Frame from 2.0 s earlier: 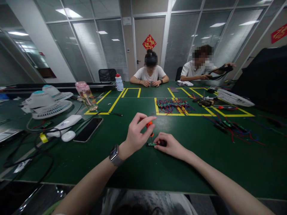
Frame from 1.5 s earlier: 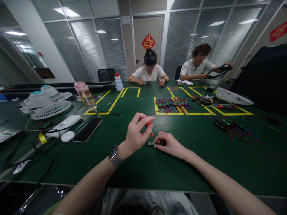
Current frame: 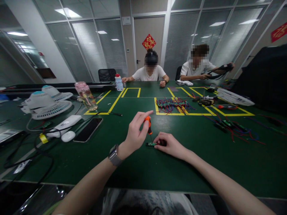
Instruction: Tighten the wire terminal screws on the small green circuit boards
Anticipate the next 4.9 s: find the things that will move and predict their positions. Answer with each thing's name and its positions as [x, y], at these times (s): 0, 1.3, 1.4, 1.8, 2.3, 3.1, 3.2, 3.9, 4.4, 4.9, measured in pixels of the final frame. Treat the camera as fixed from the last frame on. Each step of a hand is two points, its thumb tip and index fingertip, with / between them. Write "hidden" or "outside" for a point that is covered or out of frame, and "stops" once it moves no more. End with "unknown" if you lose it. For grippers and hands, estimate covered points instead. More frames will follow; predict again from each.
left hand: [149, 121]/[154, 114] [151, 122]/[153, 114] [154, 125]/[153, 117] [153, 125]/[155, 116] [148, 121]/[154, 113] [149, 122]/[155, 112] [153, 123]/[155, 115] [152, 125]/[155, 116] [153, 128]/[156, 118] [153, 128]/[157, 119]

